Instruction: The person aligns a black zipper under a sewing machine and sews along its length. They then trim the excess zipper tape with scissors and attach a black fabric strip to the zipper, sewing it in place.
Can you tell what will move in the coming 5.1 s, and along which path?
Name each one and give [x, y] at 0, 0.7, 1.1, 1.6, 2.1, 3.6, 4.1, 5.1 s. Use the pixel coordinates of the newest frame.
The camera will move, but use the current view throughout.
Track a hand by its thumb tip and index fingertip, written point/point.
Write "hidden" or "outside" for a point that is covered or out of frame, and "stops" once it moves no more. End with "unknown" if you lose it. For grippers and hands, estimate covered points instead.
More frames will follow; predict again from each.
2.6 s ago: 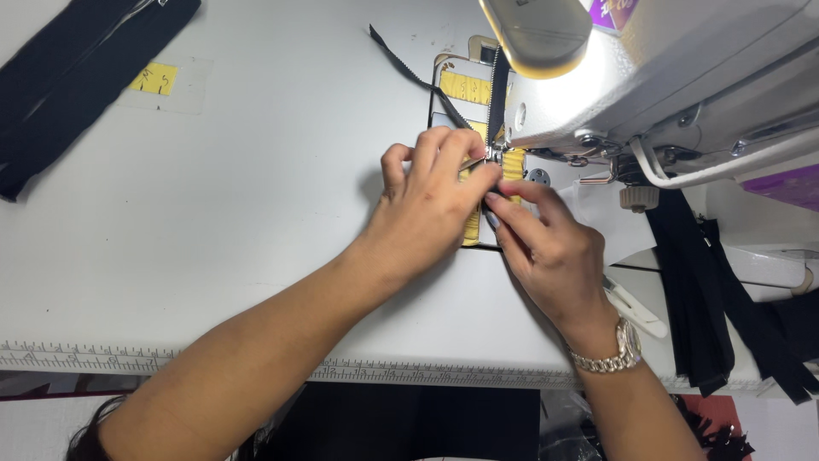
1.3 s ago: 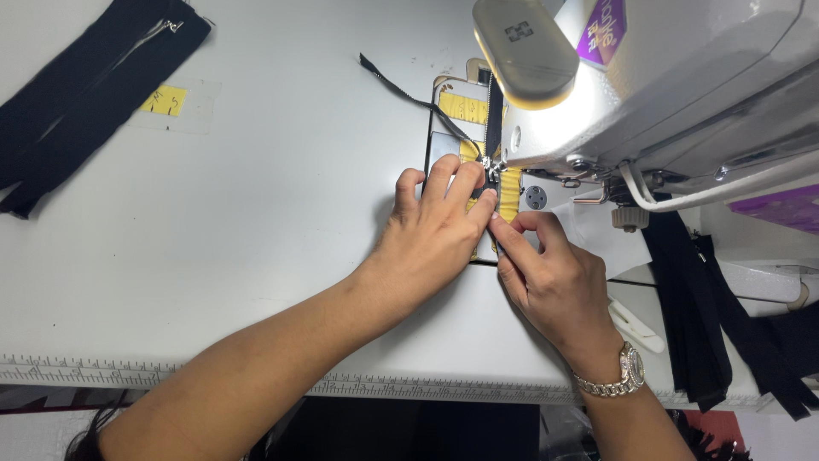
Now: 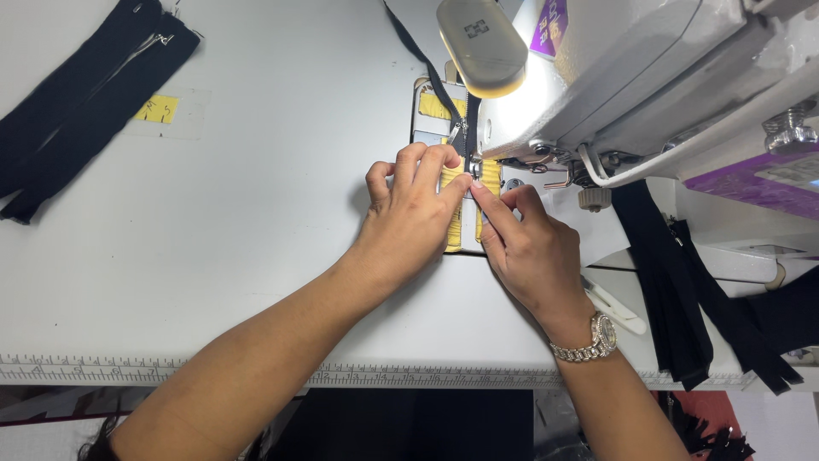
black zipper: [466, 113] [462, 108] [348, 191] [378, 307] [413, 374] [475, 303] [476, 299] [482, 295]
left hand: [444, 197]/[461, 189] [448, 127]/[451, 116] [341, 223]/[340, 229] [383, 336]/[382, 342] [456, 402]/[461, 393] [458, 289]/[471, 254] [469, 256]/[479, 217] [450, 222]/[465, 204]
right hand: [488, 218]/[473, 190] [491, 226]/[480, 201] [489, 229]/[482, 211] [431, 388]/[464, 322] [476, 370]/[502, 321] [465, 355]/[460, 326] [477, 380]/[460, 352] [459, 384]/[460, 368]

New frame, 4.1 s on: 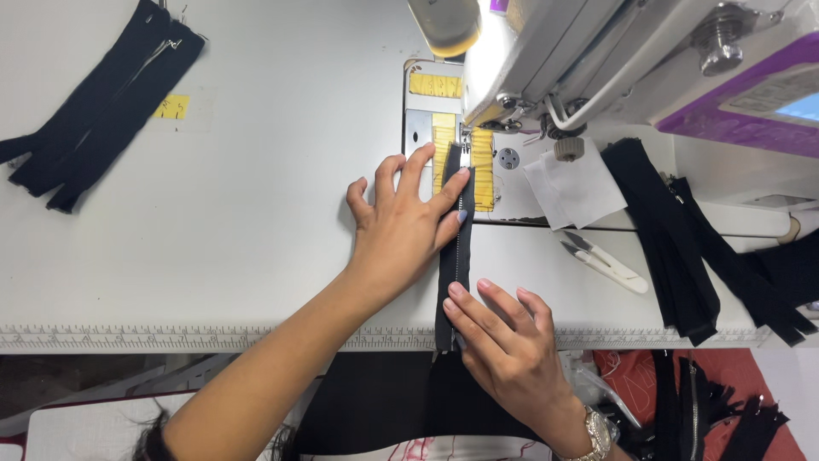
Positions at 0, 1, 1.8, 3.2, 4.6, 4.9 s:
black zipper: [456, 248] [468, 250] [467, 249] [449, 269] stops
black fabric strip: hidden hidden hidden [700, 188] [507, 321] [540, 325]
left hand: [457, 218]/[464, 180] [435, 186]/[447, 167] [446, 193]/[450, 191] [418, 177]/[427, 166] [489, 315]/[493, 289] [514, 394]/[522, 317]
right hand: [469, 332]/[449, 305] [452, 336]/[451, 320] [459, 336]/[454, 322] [735, 212]/[733, 205] [515, 323]/[507, 312] [595, 295]/[596, 305]

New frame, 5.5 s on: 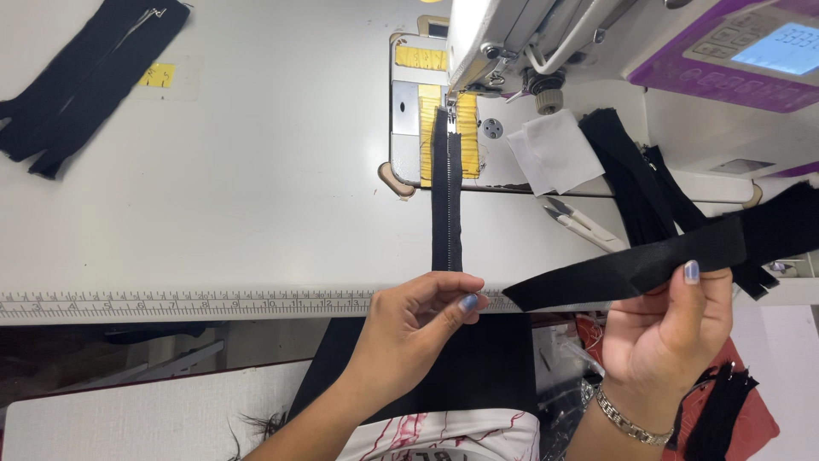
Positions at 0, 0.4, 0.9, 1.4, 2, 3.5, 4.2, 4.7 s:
black fabric strip: [630, 271] [594, 273] [531, 280] [574, 258] [629, 245] [513, 283] [441, 309] [436, 297]
white thread snips: [586, 225] [586, 225] [586, 225] [586, 225] [586, 225] [586, 225] [535, 267] [481, 323]
left hand: [473, 304]/[484, 288] [476, 284]/[493, 266] [532, 261]/[536, 248] [532, 333]/[530, 255] [507, 312]/[557, 293] [465, 340]/[533, 326] [458, 285]/[466, 280] [457, 306]/[445, 318]
right hand: [685, 264]/[687, 248] [633, 266]/[641, 248] [550, 270]/[549, 259] [604, 219]/[604, 225] [691, 205]/[682, 227] [521, 261]/[551, 226] [545, 279]/[539, 261] [510, 320]/[487, 305]

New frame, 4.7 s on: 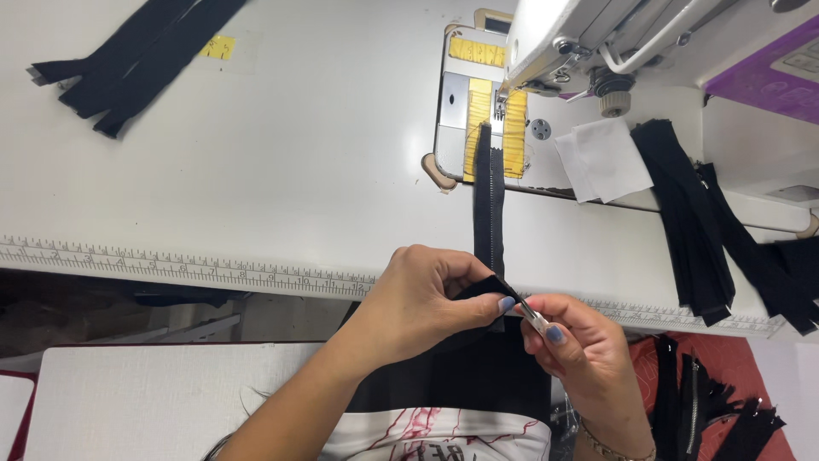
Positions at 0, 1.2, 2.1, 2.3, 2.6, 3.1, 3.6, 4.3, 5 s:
black fabric strip: [481, 292] [491, 308] [491, 315] [493, 316] [496, 318] [493, 318] [493, 317] [496, 315] [512, 293]
white thread snips: [536, 321] [533, 331] [527, 332] [528, 332] [526, 329] [523, 329] [523, 328] [548, 321] [636, 224]
left hand: [503, 303]/[488, 314] [511, 323]/[493, 330] [505, 331]/[476, 336] [502, 330]/[492, 329] [503, 332]/[499, 325] [507, 332]/[491, 331] [504, 331]/[497, 327] [506, 323]/[500, 323] [499, 288]/[502, 279]
right hand: [550, 325]/[524, 307] [542, 332]/[519, 330] [535, 331]/[513, 331] [537, 330]/[515, 331] [532, 330]/[517, 333] [526, 331]/[514, 332] [530, 331]/[515, 334] [555, 314]/[534, 306] [512, 306]/[512, 300]

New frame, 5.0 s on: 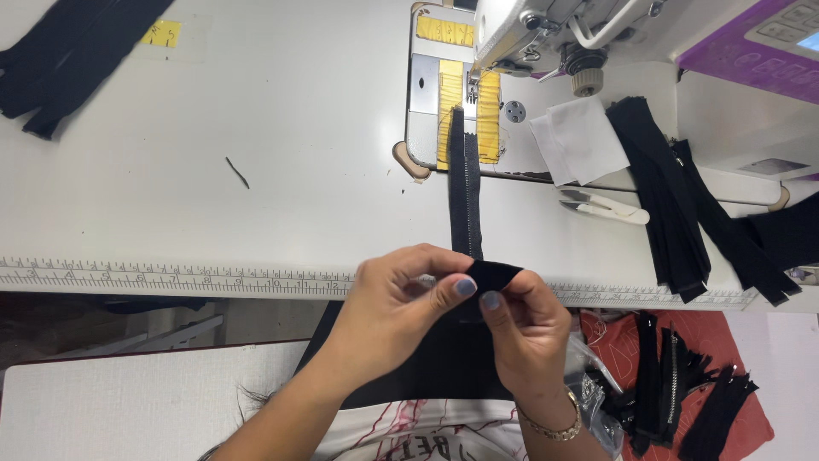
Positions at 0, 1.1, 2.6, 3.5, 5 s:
black fabric strip: [486, 284] [495, 300] [425, 269] [495, 205] [483, 188]
left hand: [471, 281]/[476, 271] [479, 301]/[477, 254] [393, 212]/[406, 209] [484, 121]/[477, 129] [479, 101]/[487, 108]
right hand: [488, 296]/[488, 290] [493, 306]/[497, 294] [431, 314]/[428, 328] [482, 178]/[478, 185] [484, 175]/[482, 173]

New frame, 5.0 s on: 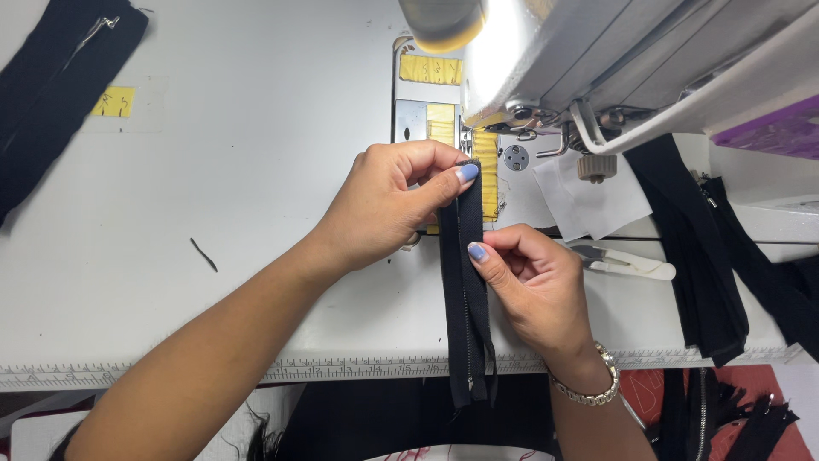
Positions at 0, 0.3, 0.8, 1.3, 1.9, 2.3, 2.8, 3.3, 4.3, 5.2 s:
black zipper: [459, 282] [459, 282] [461, 285] [466, 283] [452, 283] [454, 286] [454, 288] [457, 283] [453, 270] [458, 259]
black fabric strip: [476, 269] [475, 269] [474, 276] [482, 285] [477, 280] [473, 277] [473, 282] [475, 281] [474, 275] [486, 261]
left hand: [465, 178]/[477, 182] [462, 169]/[474, 173] [467, 179]/[468, 170] [455, 191]/[452, 190] [449, 189]/[443, 176] [445, 186]/[435, 200] [429, 198]/[466, 167] [433, 193]/[458, 166] [438, 188]/[459, 172] [443, 186]/[467, 173]
right hand: [478, 247]/[477, 241] [477, 248]/[476, 243] [480, 254]/[498, 204] [478, 254]/[466, 218] [471, 245]/[463, 206] [468, 243]/[463, 201] [467, 240]/[460, 201] [470, 240]/[466, 199] [467, 227]/[461, 191] [478, 217]/[469, 183]

